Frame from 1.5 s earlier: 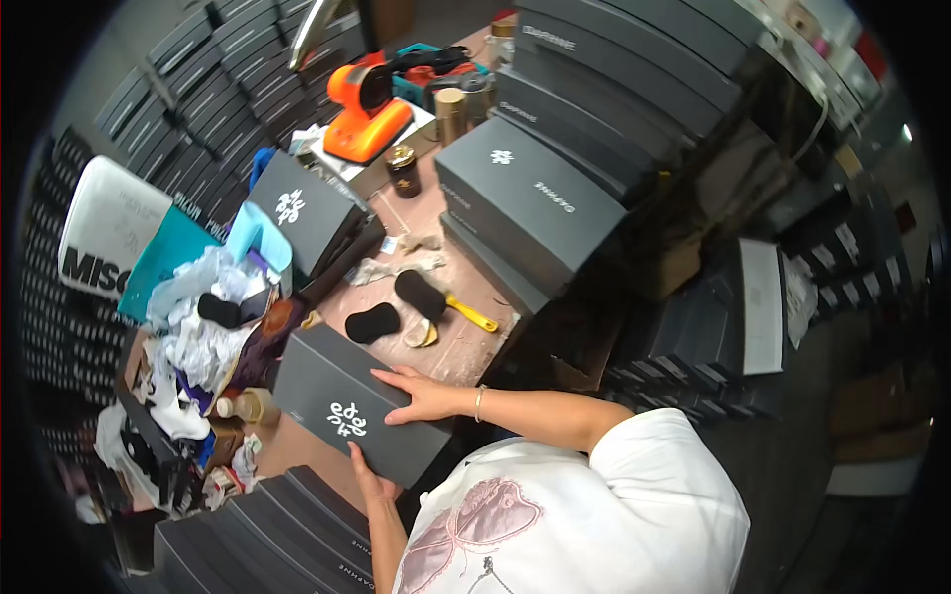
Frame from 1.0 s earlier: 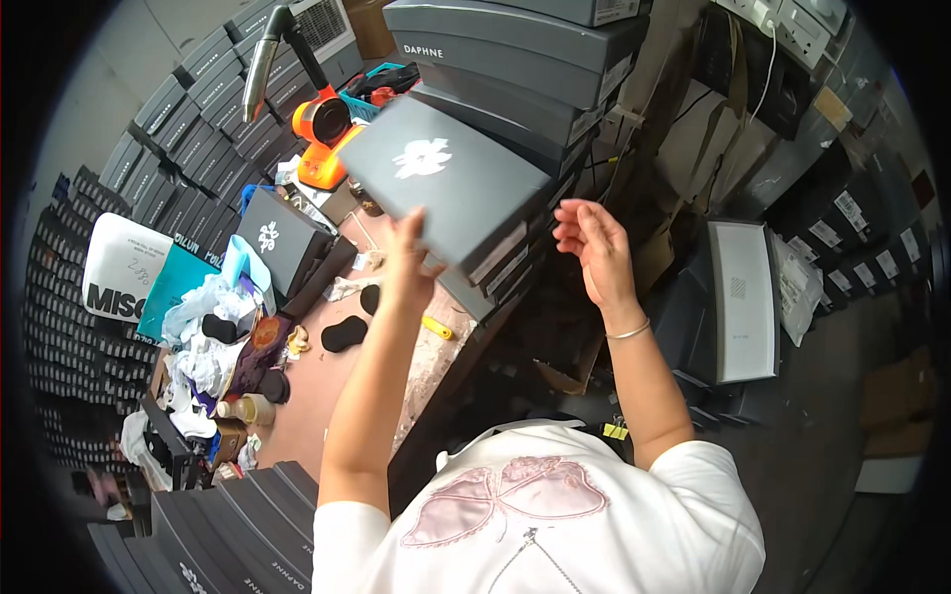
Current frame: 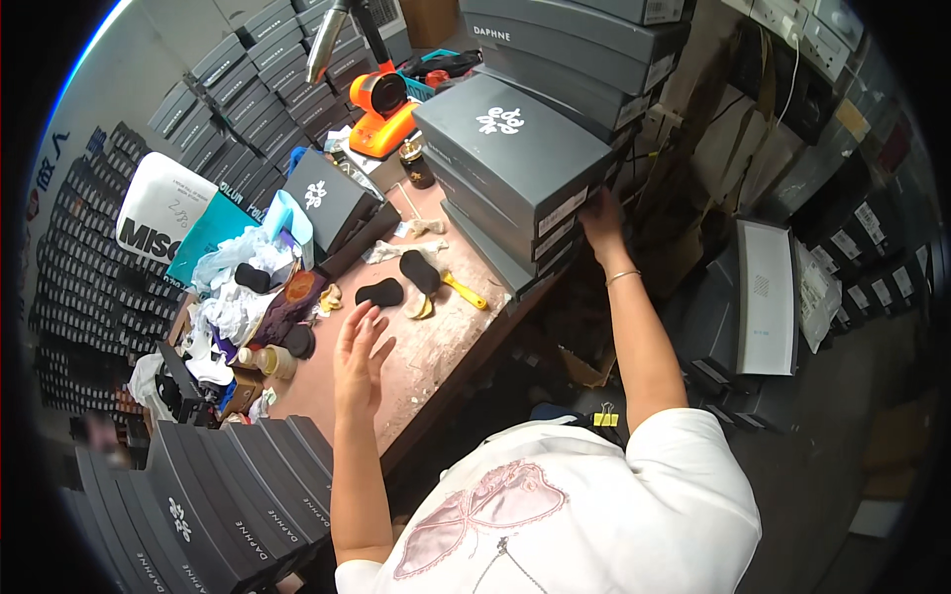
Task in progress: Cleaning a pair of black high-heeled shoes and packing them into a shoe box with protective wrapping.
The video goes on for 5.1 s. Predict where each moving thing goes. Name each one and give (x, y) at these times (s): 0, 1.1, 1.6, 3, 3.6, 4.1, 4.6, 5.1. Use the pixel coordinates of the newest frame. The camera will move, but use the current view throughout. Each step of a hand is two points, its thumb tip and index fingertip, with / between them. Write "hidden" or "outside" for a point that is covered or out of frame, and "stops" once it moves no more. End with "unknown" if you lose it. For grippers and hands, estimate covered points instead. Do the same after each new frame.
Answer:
grey shoe box with white logo: (513, 151) (482, 202) (352, 228) (484, 177) stops
grey shoe box with logo and DAPHNE on top: (517, 227) (540, 239) (550, 238) (498, 134) stops
grey shoe box base with white interior: hidden hidden hidden (247, 535) (342, 399) (333, 354) stops
grey shoe box lid with white interior: hidden hidden hidden (198, 523) (344, 385) (340, 388) (319, 435) (319, 435)
black high-heeled shoe: hidden hidden hidden hidden hidden (358, 334) (370, 337) (368, 356)
left hand: (365, 323)/(368, 304) (407, 227)/(427, 226) (324, 268)/(347, 253) (207, 584)/(213, 593) (340, 439)/(330, 436) (314, 403)/(309, 408) (388, 385)/(383, 370) (351, 378)/(347, 370)
right hand: (581, 210)/(590, 181) (578, 262)/(577, 237) (653, 282)/(654, 242) (322, 459)/(292, 437) (376, 378)/(371, 361) (355, 420)/(356, 411) (415, 389)/(401, 374) (409, 388)/(399, 377)

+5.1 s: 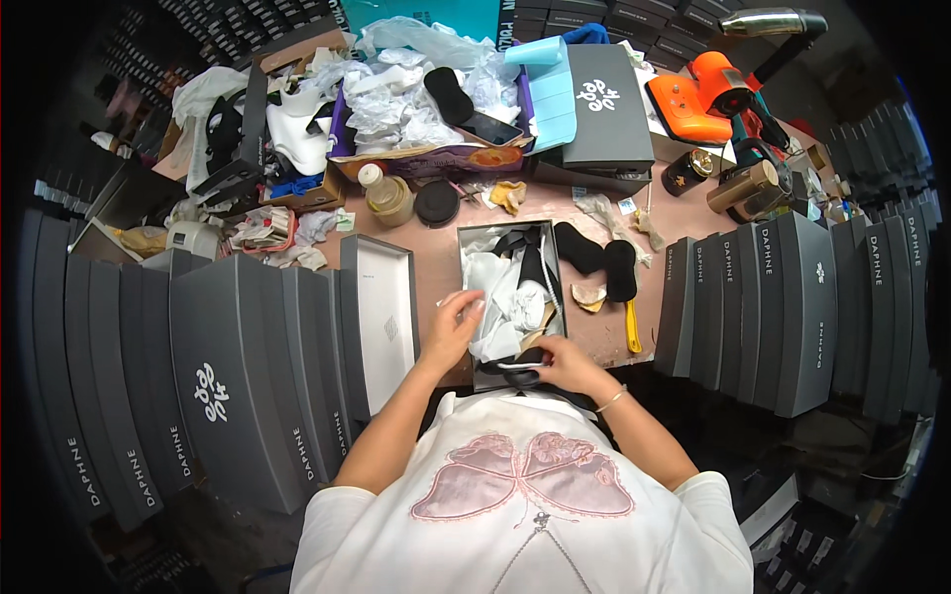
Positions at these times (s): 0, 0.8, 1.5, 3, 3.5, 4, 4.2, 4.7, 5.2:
black high-heeled shoe: (532, 319) (516, 326) (485, 340) (493, 339) (494, 333) (486, 345) (482, 357) (473, 348) (491, 339)
crumpled white tissue wad: (526, 306) (533, 308) (540, 310) hidden hidden (538, 320) (538, 320) (541, 323) (493, 326)
white shoe toe insert: hidden (524, 288) (476, 318) (493, 333) (483, 315) (480, 333) (463, 348) (465, 326) (476, 316)
left hand: (484, 313)/(482, 296) (495, 288)/(538, 302) (450, 318)/(489, 317) (496, 330)/(501, 327) (470, 320)/(493, 319) (457, 323)/(486, 315) (445, 333)/(479, 328) (448, 333)/(486, 343) (459, 321)/(488, 320)
right hand: (532, 372)/(529, 350) (535, 390)/(523, 378) (542, 319)/(541, 302) (532, 347)/(510, 329) (491, 328)/(500, 319) (492, 350)/(481, 317) (473, 346)/(456, 325) (542, 335)/(529, 309) (493, 350)/(486, 321)

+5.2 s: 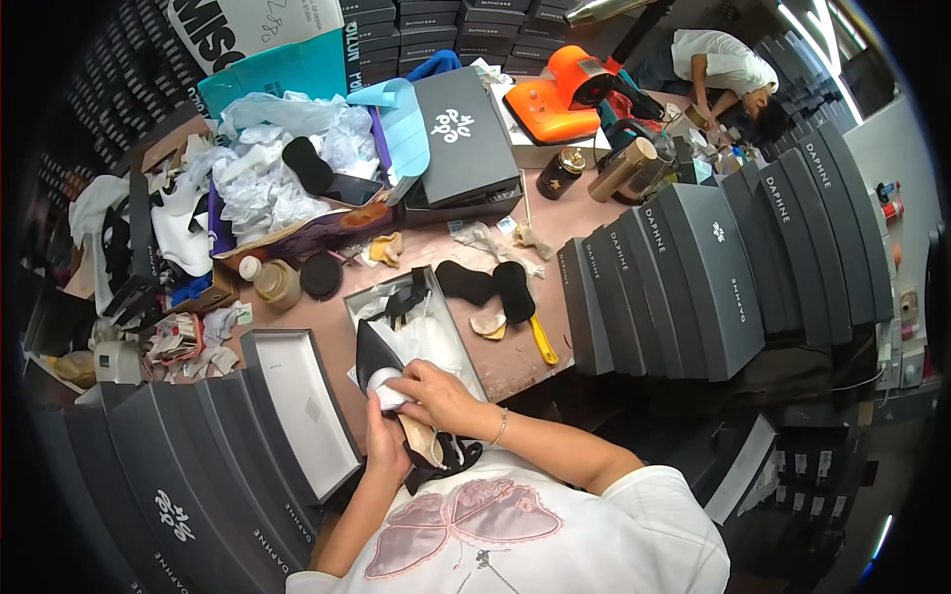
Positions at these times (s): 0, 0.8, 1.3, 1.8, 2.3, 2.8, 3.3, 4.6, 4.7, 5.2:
black high-heeled shoe: (398, 401) (401, 382) (373, 410) (383, 404) (406, 427) (350, 428) (341, 423) (397, 347) (397, 353) (378, 391)
crumpled white tissue wad: (391, 392) (379, 379) (332, 407) (351, 411) (361, 416) (341, 411) (339, 403) (390, 333) (384, 347) (357, 397)
white shoe toe insert: (382, 379) (376, 366) (348, 396) (369, 399) (354, 402) (338, 405) (323, 400) (374, 322) (374, 329) (353, 373)
small clear tube: hidden hidden hidden (138, 359) (218, 289) (418, 177) hidden hidden hidden hidden
left hand: (367, 389)/(396, 379) (366, 379)/(398, 361) (350, 402)/(366, 395) (371, 416)/(364, 411) (374, 419)/(381, 426) (332, 417)/(341, 415) (314, 417)/(346, 413) (363, 348)/(396, 330) (368, 352)/(399, 336) (338, 390)/(363, 373)
right hand: (407, 407)/(391, 383) (404, 389)/(396, 371) (368, 414)/(356, 391) (151, 361)/(145, 364) (152, 381)/(146, 378) (414, 193)/(427, 168) (633, 96)/(638, 97) unknown

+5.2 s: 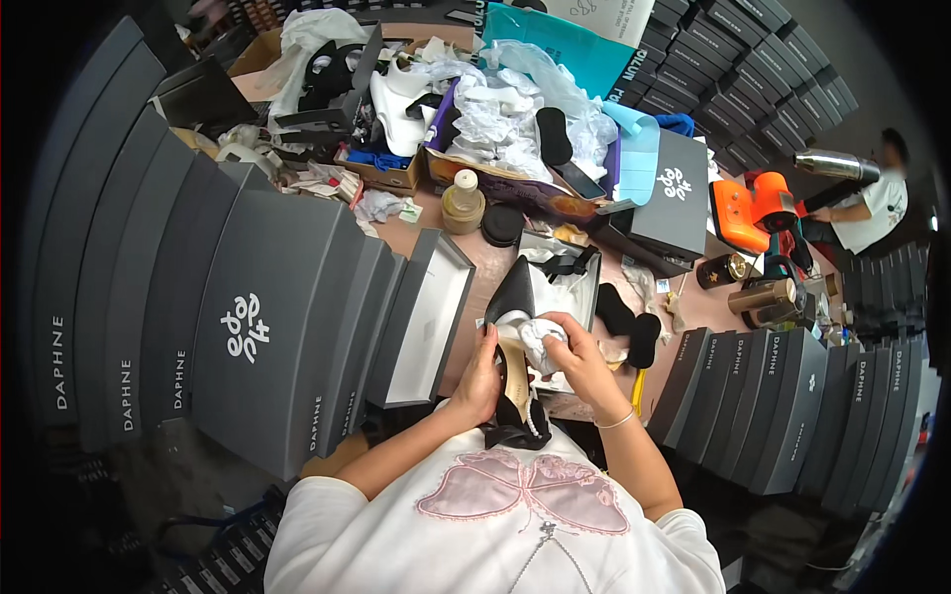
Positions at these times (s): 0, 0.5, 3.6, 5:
black high-heeled shoe: (514, 349) (514, 354) (484, 299) (484, 299)
black high-heeled shoe: (565, 266) (565, 266) (638, 328) (584, 328)
white wrapping sheet: (563, 301) (563, 301) (560, 318) (517, 356)
crumpled white tissue wad: (541, 342) (520, 348) hidden hidden
left hand: (491, 326)/(513, 326) (493, 339)/(501, 336) (566, 367)/(576, 352) (539, 315)/(546, 312)
right hand: (547, 339)/(544, 330) (526, 365)/(524, 341) (636, 359)/(634, 364) (595, 379)/(594, 376)

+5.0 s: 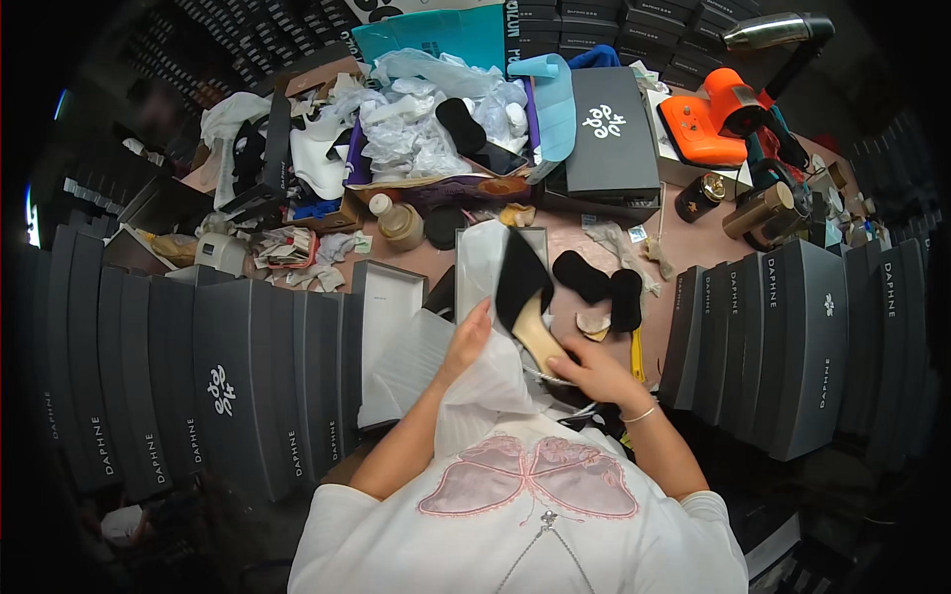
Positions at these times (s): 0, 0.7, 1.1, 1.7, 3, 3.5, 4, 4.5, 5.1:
black high-heeled shoe: (529, 312) (396, 386) (484, 234) (592, 300) (470, 304) (515, 332) (514, 331) (505, 310) (501, 306)
white wrapping sheet: (473, 356) (407, 396) (507, 307) (564, 361) (464, 318) stops
white shoe toe insert: hidden hidden hidden hidden hidden (391, 196) (383, 178) (485, 192) (418, 160)
left hand: (482, 311)/(494, 304) (390, 349)/(407, 341) (491, 226)/(515, 233) (519, 414)/(532, 384) (476, 306)/(493, 308) (523, 343)/(521, 352) (524, 339)/(527, 342) (509, 319)/(517, 317) (499, 310)/(516, 313)
right hand: (550, 363)/(559, 358) (461, 376)/(453, 351) (539, 364)/(545, 289) (670, 330)/(638, 326) (479, 310)/(479, 283) (405, 192)/(405, 190) (396, 175)/(385, 164) (501, 193)/(499, 197) (433, 149)/(431, 128)

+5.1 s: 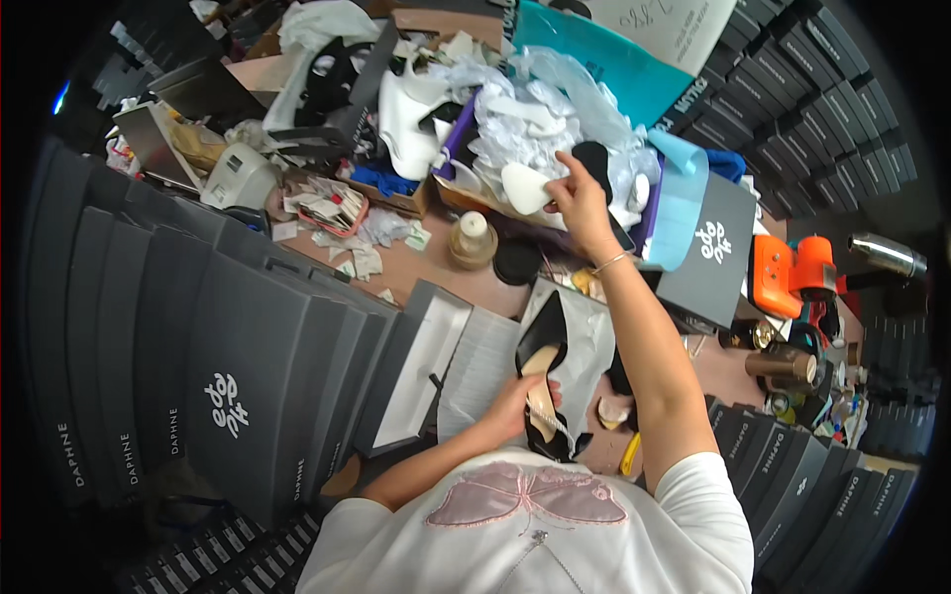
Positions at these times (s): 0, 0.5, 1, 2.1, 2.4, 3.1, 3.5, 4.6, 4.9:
black high-heeled shoe: (541, 368) (555, 375) (534, 380) (541, 391) (529, 383) stops
white shoe toe insert: (526, 187) (559, 369) (538, 362) (543, 368) (531, 368) (533, 372) stops
smartphone: (618, 238) (618, 238) (618, 238) (618, 238) (618, 238) (590, 223) (638, 184) (623, 176) (623, 176)
black peanut-shaped sponge: (593, 168) (593, 168) (593, 168) (593, 168) (593, 168) (593, 168) (611, 152) (560, 138) (560, 138)
left hand: (539, 373)/(551, 380) (531, 365)/(558, 366) (527, 367)/(542, 375) (530, 374)/(545, 382) (527, 378)/(535, 384) stops
right hand: (549, 185)/(554, 159) (549, 391)/(555, 386) (488, 182)/(484, 175) (553, 375)/(548, 316) (561, 222)/(554, 204) (596, 259)/(598, 214) (644, 207)/(643, 176) (518, 181)/(525, 162) (551, 227)/(551, 227)

